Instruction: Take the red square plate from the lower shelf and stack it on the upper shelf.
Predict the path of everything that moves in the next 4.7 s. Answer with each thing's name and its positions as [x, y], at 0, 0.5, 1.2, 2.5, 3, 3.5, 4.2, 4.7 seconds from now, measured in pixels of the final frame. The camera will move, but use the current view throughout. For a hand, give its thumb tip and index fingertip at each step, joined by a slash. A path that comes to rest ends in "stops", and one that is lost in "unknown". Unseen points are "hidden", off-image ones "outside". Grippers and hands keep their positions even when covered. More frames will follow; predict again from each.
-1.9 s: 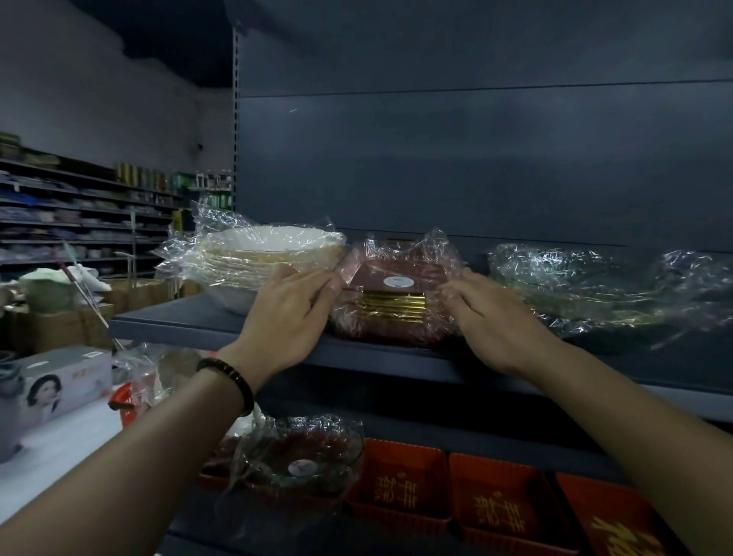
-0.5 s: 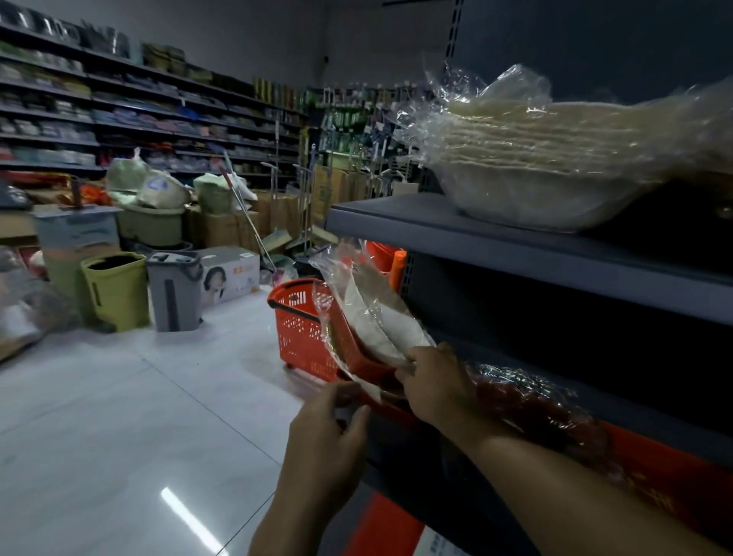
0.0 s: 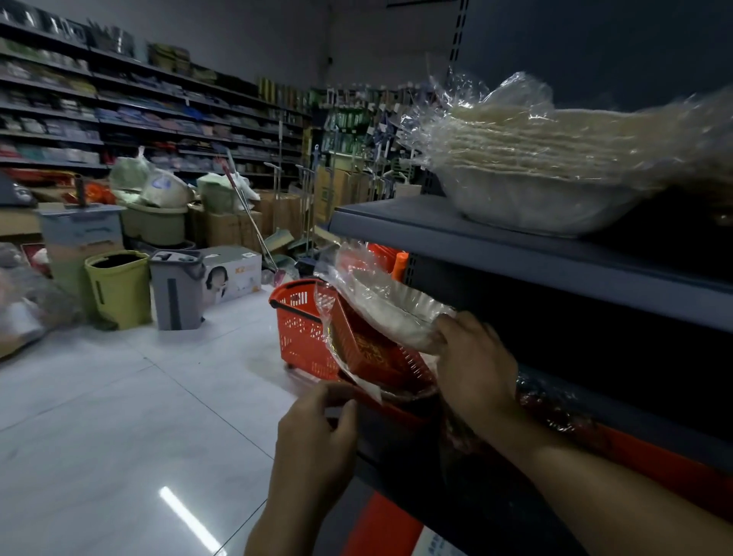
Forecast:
white scalloped bowl in plastic wrap: [392, 305] [423, 367] [380, 432] [596, 17] [558, 109] [551, 120] [549, 110] [549, 110]
clear gold-rimmed bowl in plastic wrap: [544, 413] [544, 413] [544, 413] [544, 413] [544, 413] [544, 413] [544, 413] [540, 430]
left hand: [355, 395]/[361, 391] [409, 385]/[385, 387] outside/[170, 542] outside [575, 33]/[476, 90] [553, 76]/[476, 124] [567, 377]/[562, 349] [498, 433]/[487, 396]
right hand: [447, 345]/[435, 329] [486, 483]/[470, 449] outside outside [664, 89]/[696, 97] [657, 101]/[676, 107] outside [622, 468]/[590, 437]

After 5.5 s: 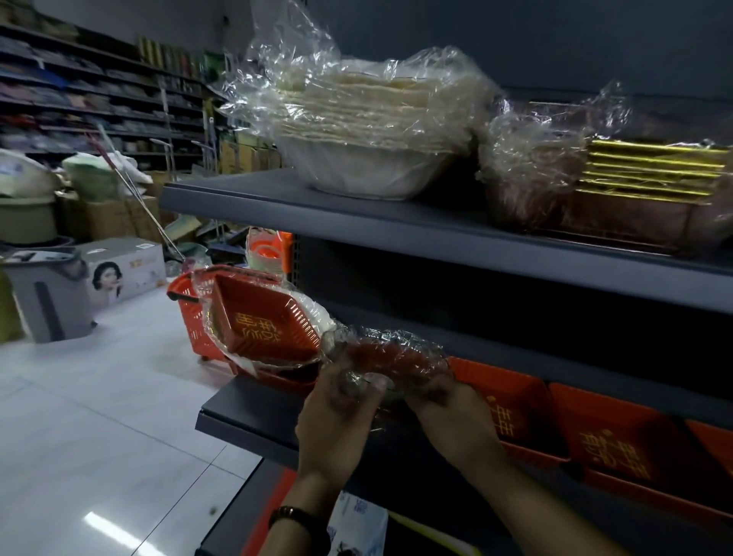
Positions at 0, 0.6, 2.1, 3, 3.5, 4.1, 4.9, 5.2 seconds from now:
clear gold-rimmed bowl in plastic wrap: [385, 367] [431, 399] outside outside outside outside stops
left hand: [378, 379]/[361, 362] [387, 425]/[342, 397] unknown
right hand: [410, 391]/[413, 404] [494, 459]/[500, 478] unknown

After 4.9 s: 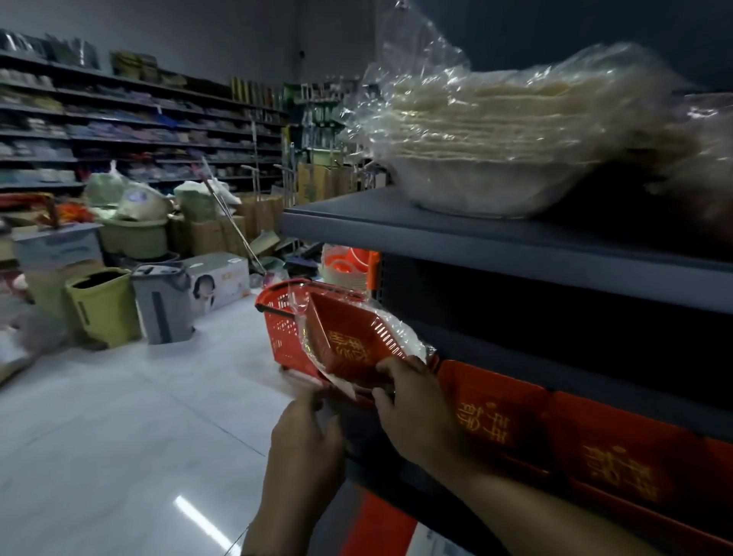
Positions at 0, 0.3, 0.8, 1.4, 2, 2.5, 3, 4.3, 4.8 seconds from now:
red square plate with gold 招财进宝: [353, 340] [350, 339] [367, 344] [471, 401] outside outside outside hidden hidden
left hand: [336, 411]/[334, 384] [347, 390]/[342, 364] [345, 358]/[337, 368] [434, 428]/[435, 425] [714, 540]/[615, 506] outside outside outside outside
right hand: [374, 380]/[374, 358] [364, 370]/[356, 357] [395, 427]/[380, 400] [537, 493]/[545, 454] outside outside outside unknown

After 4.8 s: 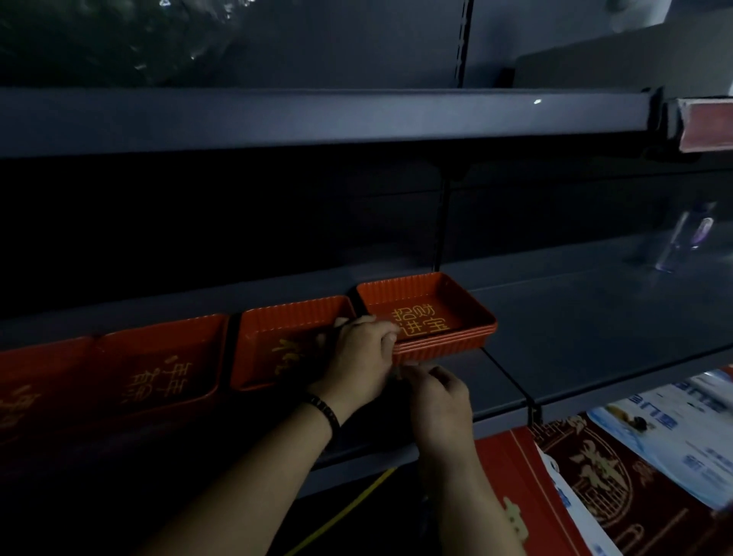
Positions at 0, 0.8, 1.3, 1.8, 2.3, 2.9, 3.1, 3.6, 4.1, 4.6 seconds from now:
red square plate with gold 招财进宝: [424, 312] [362, 322] [362, 322] [362, 322] hidden hidden hidden hidden hidden hidden
red square plate with gold 福: [289, 344] [295, 330] [339, 340] [375, 315] [419, 302] [426, 308] [410, 317] [291, 359] [280, 364] [280, 364]
red square plate with gold 年年有余: [158, 369] [158, 369] [158, 369] [158, 369] [158, 369] [158, 369] [158, 369] [158, 369] [158, 369] [140, 378]
short stack of red square plates: [435, 342] [435, 342] [435, 342] [435, 342] [435, 342] [446, 340] [430, 347] [296, 402] [256, 419] [256, 419]
left hand: [388, 329]/[399, 338] [276, 378]/[298, 364] [300, 430]/[308, 374] [306, 361]/[325, 356] [382, 327]/[407, 315] [416, 338]/[423, 327] [401, 351]/[412, 339] [246, 426]/[265, 397] [23, 474]/[41, 426] [44, 446]/[59, 425]
right hand: [401, 366]/[398, 377] [342, 367]/[340, 366] [384, 348]/[361, 365] [438, 339]/[424, 334] [450, 361]/[478, 314] [436, 355]/[451, 332] [411, 377]/[429, 332] [278, 451]/[290, 380] [156, 493]/[160, 425] [85, 500]/[117, 405]

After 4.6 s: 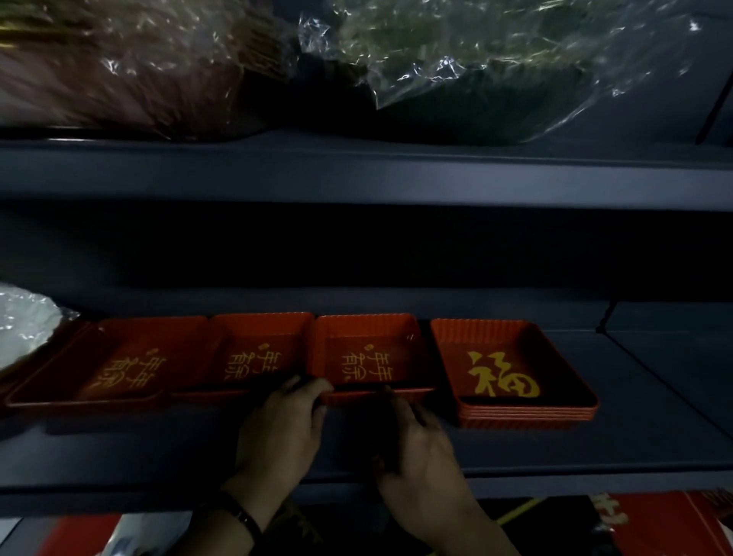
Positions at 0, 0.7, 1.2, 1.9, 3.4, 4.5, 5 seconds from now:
red square plate with gold 年年有余: [369, 358] [347, 364] [349, 386] [545, 366] [384, 415] stops
red square plate with gold 年年有余: [254, 355] [254, 355] [254, 355] [254, 355] [262, 351] [264, 350] [300, 370]
left hand: [328, 399]/[338, 384] [297, 447]/[301, 385] [285, 434]/[282, 416] [477, 388]/[482, 367] [263, 409]/[252, 373] [208, 424]/[220, 408] [262, 474]/[247, 395]
right hand: [375, 450]/[385, 379] [350, 429]/[368, 397] [373, 515]/[408, 407] [578, 393]/[595, 367] [449, 397]/[453, 395] [264, 467]/[272, 376] [273, 496]/[322, 412]

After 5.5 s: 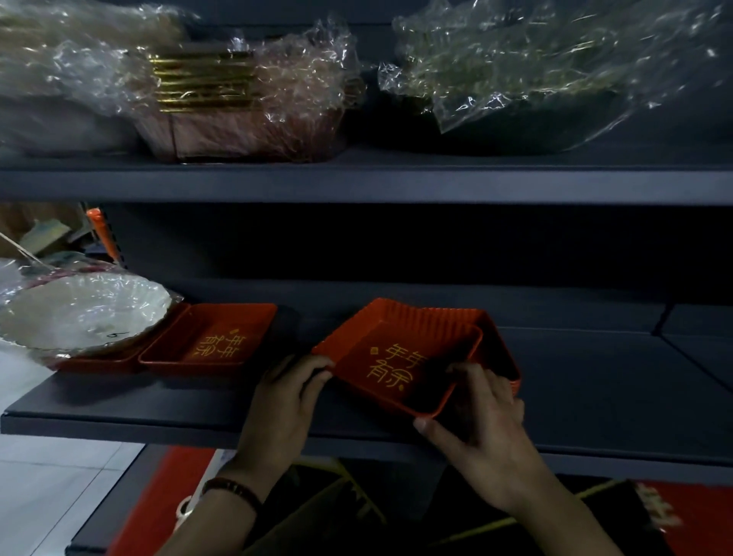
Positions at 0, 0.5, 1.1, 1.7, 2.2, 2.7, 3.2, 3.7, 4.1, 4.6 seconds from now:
red square plate with gold 年年有余: [397, 358] [438, 341] [446, 340] [446, 347] stops
red square plate with gold 年年有余: [213, 339] [213, 339] [213, 339] [213, 339] [216, 338] [229, 346] [281, 352] [296, 352] [302, 372] [300, 361]
left hand: [325, 374]/[335, 365] [385, 370]/[389, 355] [414, 373]/[413, 367] [303, 380]/[308, 367] [207, 400]/[183, 360] [227, 396]/[226, 357] [261, 438]/[271, 389] [244, 421]/[259, 380] [235, 427]/[246, 383] [226, 403]/[221, 386]
right hand: [423, 421]/[443, 368] [497, 384]/[481, 370] [519, 393]/[501, 354] [416, 397]/[414, 366] [295, 431]/[304, 385] [265, 425]/[274, 386] [269, 427]/[289, 384] [279, 444]/[279, 375] [302, 431]/[312, 403] [332, 414]/[334, 397]

